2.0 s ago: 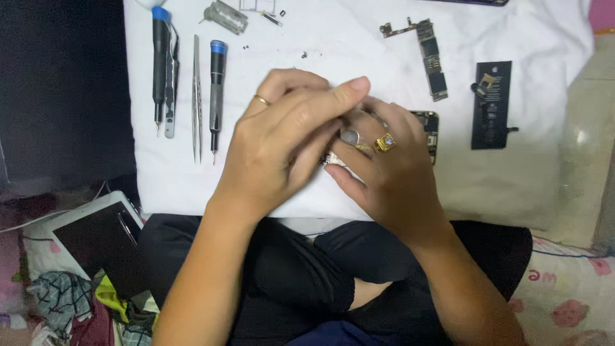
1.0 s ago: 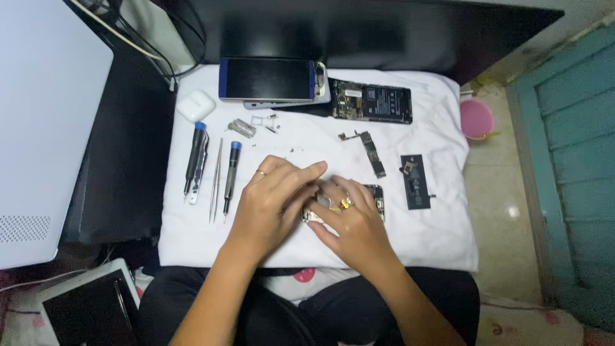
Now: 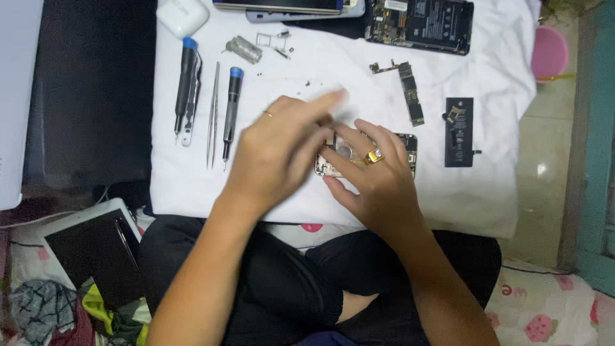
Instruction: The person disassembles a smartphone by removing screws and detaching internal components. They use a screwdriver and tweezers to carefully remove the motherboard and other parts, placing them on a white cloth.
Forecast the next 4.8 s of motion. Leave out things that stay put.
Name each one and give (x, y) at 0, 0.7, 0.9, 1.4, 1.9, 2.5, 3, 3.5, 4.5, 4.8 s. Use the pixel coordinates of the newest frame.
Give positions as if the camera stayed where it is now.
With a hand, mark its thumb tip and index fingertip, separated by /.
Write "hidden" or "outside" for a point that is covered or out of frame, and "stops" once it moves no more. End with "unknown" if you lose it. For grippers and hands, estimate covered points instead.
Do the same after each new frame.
L-shaped phone motherboard: (409, 90) (409, 90) (409, 90) (409, 90) (409, 90) (409, 90) (409, 90) (410, 91) (359, 126) (347, 138)
gold precision screwdriver: hidden (209, 71) (218, 73) (229, 65) (208, 59) (222, 79) (218, 76) (228, 81) (293, 94) (296, 113)
left hand: (326, 129)/(338, 97) (214, 72)/(143, 37) (224, 74)/(155, 38) (237, 77)/(200, 37) (221, 73)/(176, 25) (227, 77)/(229, 48) (226, 72)/(228, 57) (231, 86)/(241, 66) (325, 136)/(324, 102) (327, 144)/(328, 124)
right hand: (329, 170)/(323, 153) (327, 171)/(335, 154) (328, 171)/(335, 154) (392, 136)/(395, 126) (479, 87)/(476, 80) (453, 116)/(445, 113) (458, 118)/(459, 105) (405, 113)/(426, 109) (378, 134)/(390, 128) (361, 140)/(375, 135)

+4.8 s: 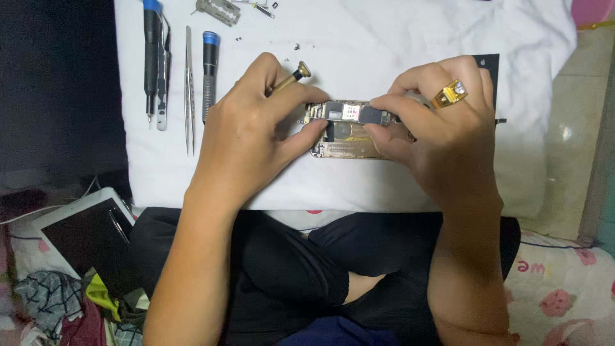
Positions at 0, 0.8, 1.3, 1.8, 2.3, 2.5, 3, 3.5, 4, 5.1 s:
gold phone housing: (361, 136) (361, 136) (361, 136) (361, 136) (361, 136) (361, 136) (361, 136) (357, 132) (382, 110) (354, 147)
L-shaped phone motherboard: (346, 112) (328, 100) (353, 112) (359, 115) (360, 114) (361, 114) (363, 112) (350, 108) (403, 98) (377, 128)
gold precision screwdriver: (283, 85) (268, 72) (301, 84) (310, 91) (311, 92) (313, 92) (310, 87) (277, 63) (303, 95) (296, 110)
left hand: (322, 120)/(322, 96) (303, 112)/(298, 86) (326, 122)/(323, 95) (332, 124)/(328, 101) (333, 122)/(329, 101) (336, 122)/(339, 99) (332, 108)/(340, 95) (291, 87)/(305, 79) (341, 121)/(340, 92) (330, 106)/(328, 111)
right hand: (363, 113)/(380, 106) (326, 148)/(313, 128) (333, 181)/(329, 142) (330, 193)/(331, 143) (332, 191)/(334, 147) (332, 191)/(333, 149) (343, 184)/(330, 139) (343, 165)/(340, 112) (358, 121)/(404, 75) (371, 137)/(385, 117)

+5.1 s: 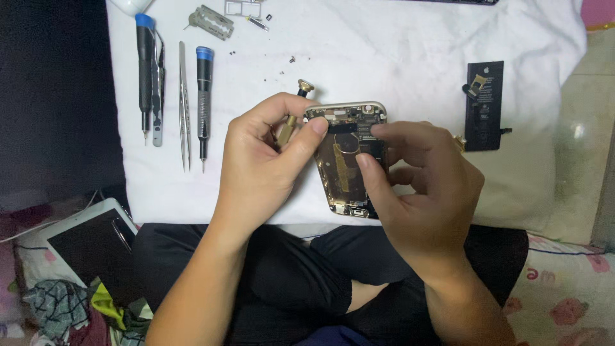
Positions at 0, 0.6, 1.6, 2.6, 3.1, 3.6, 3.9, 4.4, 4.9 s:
gold phone housing: (351, 160) (347, 165) (337, 149) (330, 151) (329, 151) (327, 149) (327, 149) (336, 145) (342, 148)
L-shaped phone motherboard: (371, 144) (367, 152) (358, 138) (334, 134) (324, 129) stops
gold precision screwdriver: (289, 125) (287, 126) (275, 120) (187, 61) (200, 65) (228, 67) (255, 69) (265, 84) (294, 100)
left hand: (323, 121)/(322, 126) (320, 126)/(322, 131) (313, 112)/(310, 119) (199, 56)/(127, 11) (217, 61)/(158, 18) (239, 64)/(206, 34) (259, 69)/(243, 66) (265, 79)/(240, 60) (297, 94)/(273, 67)
right hand: (366, 151)/(381, 131) (364, 158)/(375, 140) (355, 157)/(364, 98) (330, 185)/(330, 117) (336, 175)/(318, 141) (336, 170)/(311, 143) (334, 173)/(310, 141) (350, 120)/(358, 97) (350, 120)/(359, 120)

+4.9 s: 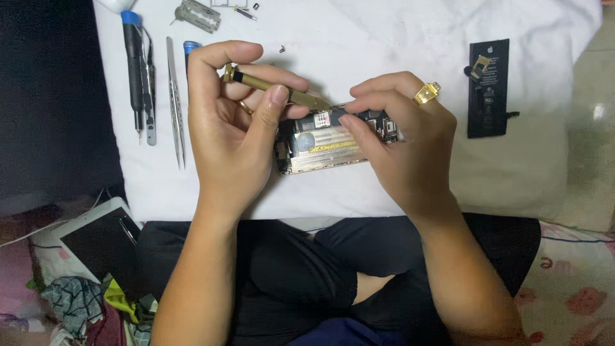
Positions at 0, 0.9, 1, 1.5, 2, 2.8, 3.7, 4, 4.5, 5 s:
L-shaped phone motherboard: (320, 120) (320, 120) (320, 121) (320, 120) (320, 120) (322, 121) (324, 119) (323, 119) (333, 118) (333, 119)
gold precision screwdriver: (281, 92) (282, 94) (283, 94) (279, 92) (290, 88) (308, 91) (329, 88) (326, 85) (323, 85) (329, 98)
left hand: (283, 86)/(257, 58) (288, 90)/(259, 62) (288, 90)/(260, 62) (293, 97)/(240, 69) (305, 98)/(256, 63) (324, 97)/(303, 73) (322, 91)/(332, 61) (322, 88)/(328, 53) (335, 90)/(325, 52) (347, 104)/(344, 65)
right hand: (345, 110)/(353, 110) (346, 111)/(355, 115) (343, 112)/(354, 113) (346, 123)/(351, 107) (344, 120)/(349, 112) stops

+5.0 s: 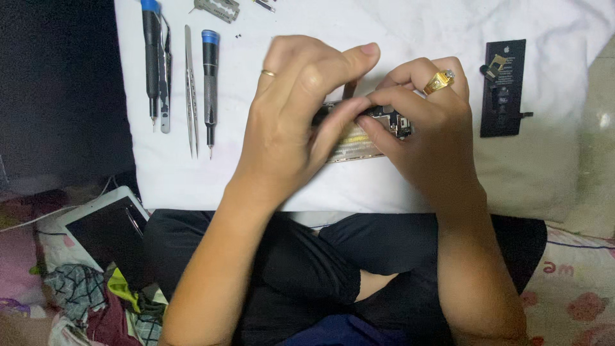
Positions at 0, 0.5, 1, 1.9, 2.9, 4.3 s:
gold phone housing: (353, 132) (351, 132) (350, 131) (363, 93) (324, 86) (352, 81)
L-shaped phone motherboard: (348, 113) (348, 113) (346, 113) (380, 76) (354, 73) (384, 71)
gold precision screwdriver: (350, 88) (349, 76) (347, 82) (209, 84) (252, 95) (240, 104)
left hand: (367, 95)/(368, 55) (355, 87)/(362, 45) (352, 84)/(359, 53) (247, 62)/(198, 10) (305, 83)/(289, 84) (307, 89)/(269, 64)
right hand: (357, 111)/(368, 103) (358, 113)/(369, 107) (358, 113)/(367, 106) (354, 140)/(389, 59) (375, 122)/(355, 101) (385, 135)/(379, 106)

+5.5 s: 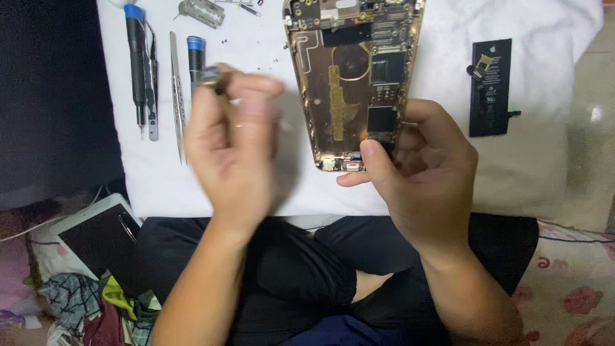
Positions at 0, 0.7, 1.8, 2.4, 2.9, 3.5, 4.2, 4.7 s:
gold phone housing: (353, 82) (330, 90) (330, 91) (332, 90) (332, 90) (333, 99) (339, 106) (345, 113)
L-shaped phone motherboard: (386, 84) (360, 92) (361, 94) (362, 95) (361, 94) (367, 97) (374, 106) (381, 118)
gold precision screwdriver: (224, 102) (264, 131) (269, 134) (275, 134) (274, 133) (189, 139) (240, 130) (238, 134)
left hand: (253, 91)/(268, 87) (291, 134)/(270, 120) (295, 139)/(275, 123) (300, 140)/(279, 126) (300, 138)/(279, 125) (188, 109)/(199, 107) (288, 117)/(279, 113) (291, 131)/(281, 123)
right hand: (363, 142)/(375, 119) (349, 154)/(359, 116) (353, 153)/(358, 122) (351, 152)/(356, 123) (350, 154)/(357, 118) (353, 153)/(354, 136) (352, 168)/(340, 131) (357, 174)/(342, 148)

